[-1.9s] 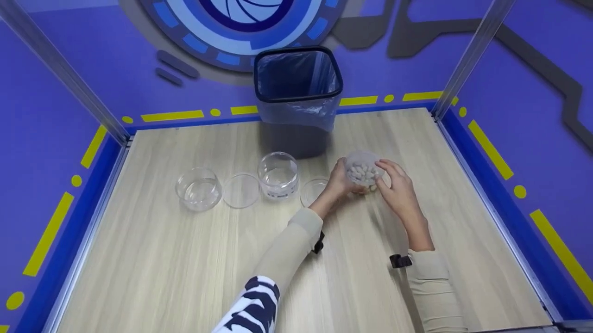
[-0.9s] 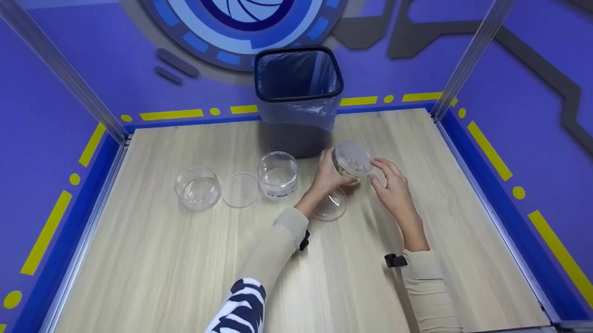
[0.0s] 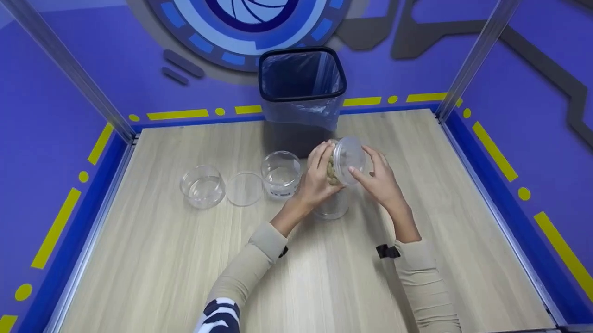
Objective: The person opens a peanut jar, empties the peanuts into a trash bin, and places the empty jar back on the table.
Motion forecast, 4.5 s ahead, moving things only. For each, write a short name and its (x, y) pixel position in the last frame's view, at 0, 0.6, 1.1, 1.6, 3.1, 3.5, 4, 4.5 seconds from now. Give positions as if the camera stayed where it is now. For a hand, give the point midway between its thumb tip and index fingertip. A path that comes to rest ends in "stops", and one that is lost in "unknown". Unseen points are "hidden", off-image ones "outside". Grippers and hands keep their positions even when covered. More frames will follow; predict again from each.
clear plastic jar: (337, 164) (326, 162) (324, 160) (321, 162) (321, 151) stops
round clear plastic lid: (350, 161) (343, 163) (340, 162) (337, 164) (342, 152) (340, 153) (342, 156) (342, 151)
bunch of peanuts: (334, 168) (326, 164) (323, 162) (321, 167) hidden (323, 169) (326, 165) (326, 165)
left hand: (343, 169) (334, 176) (328, 173) (328, 172) (332, 157) (331, 158) (339, 159) (335, 163)
right hand: (360, 161) (345, 163) (340, 162) (336, 165) (341, 150) (337, 152) (340, 158) (343, 149)

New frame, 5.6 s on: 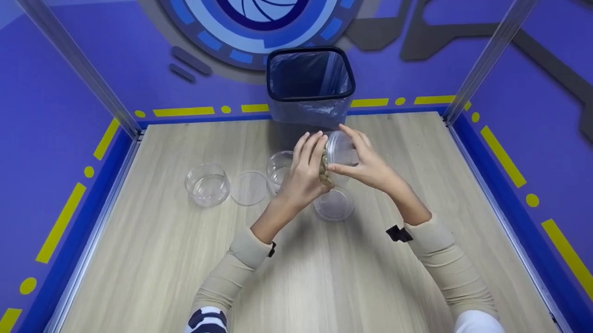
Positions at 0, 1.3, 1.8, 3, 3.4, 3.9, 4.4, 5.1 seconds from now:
round clear plastic lid: (340, 154) (345, 154) (344, 153) (344, 156) (346, 161) (366, 155) (381, 162) (403, 174)
left hand: (332, 165) (332, 164) (333, 166) (332, 168) (334, 171) (329, 169) (325, 170) (320, 173)
right hand: (337, 150) (342, 150) (341, 151) (341, 152) (340, 162) (361, 154) (377, 161) (402, 175)

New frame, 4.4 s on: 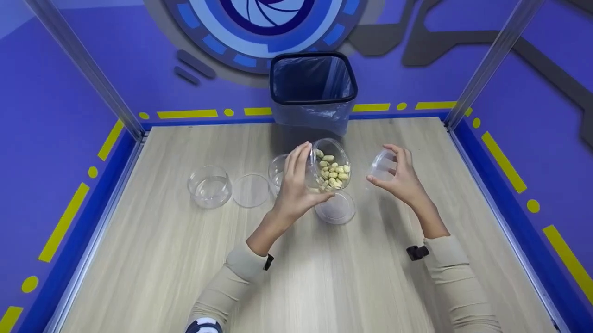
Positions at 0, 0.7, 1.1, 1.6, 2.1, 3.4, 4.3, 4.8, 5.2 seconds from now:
clear plastic jar: (325, 166) (321, 167) (317, 166) (315, 167) (312, 167) (310, 167) (312, 169) (310, 168) (313, 163)
round clear plastic lid: (383, 166) (404, 178) (408, 183) (409, 184) (410, 185) hidden hidden hidden (418, 188)
bunch of peanuts: (332, 172) (327, 174) (324, 174) (321, 174) (319, 173) (316, 174) (317, 175) (316, 174) (319, 169)
left hand: (327, 173) (322, 176) (318, 175) (317, 176) (314, 175) (311, 176) (313, 177) (311, 177) (314, 171)
right hand: (379, 165) (404, 179) (413, 180) (416, 190) (417, 191) (361, 102) (359, 94) stops

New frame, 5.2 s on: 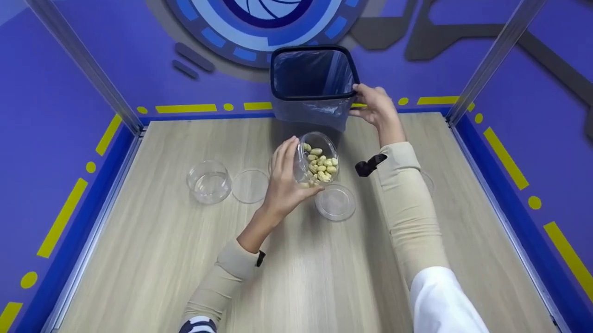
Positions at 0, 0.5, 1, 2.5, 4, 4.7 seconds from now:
clear plastic jar: (314, 159) (297, 128) (290, 101) (275, 52) (285, 53) (288, 57)
bunch of peanuts: (321, 166) (303, 136) (296, 112) (279, 70) (286, 70) (289, 77)
left hand: (315, 167) (299, 137) (292, 110) (285, 57) (288, 56) (295, 60)

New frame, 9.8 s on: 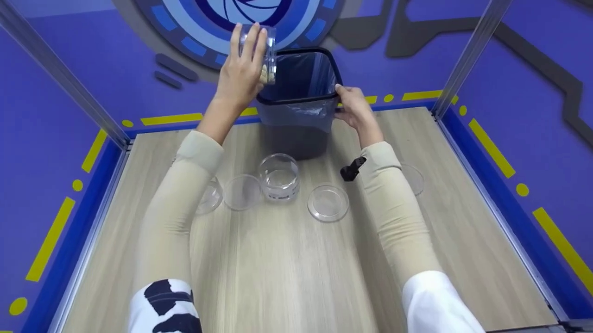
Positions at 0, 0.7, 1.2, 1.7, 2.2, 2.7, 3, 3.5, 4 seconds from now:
clear plastic jar: (260, 55) (269, 66) (268, 60) (264, 61) (261, 64) (263, 73) (273, 98) (323, 151) (356, 179)
bunch of peanuts: (265, 75) (270, 85) (279, 81) hidden hidden hidden hidden hidden hidden
left hand: (270, 60) (276, 68) (274, 64) (271, 60) (268, 68) (266, 83) (273, 107) (321, 158) (355, 183)
right hand: (338, 93) (337, 94) (338, 91) (338, 93) (338, 93) (339, 92) (346, 95) (366, 145) (386, 154)

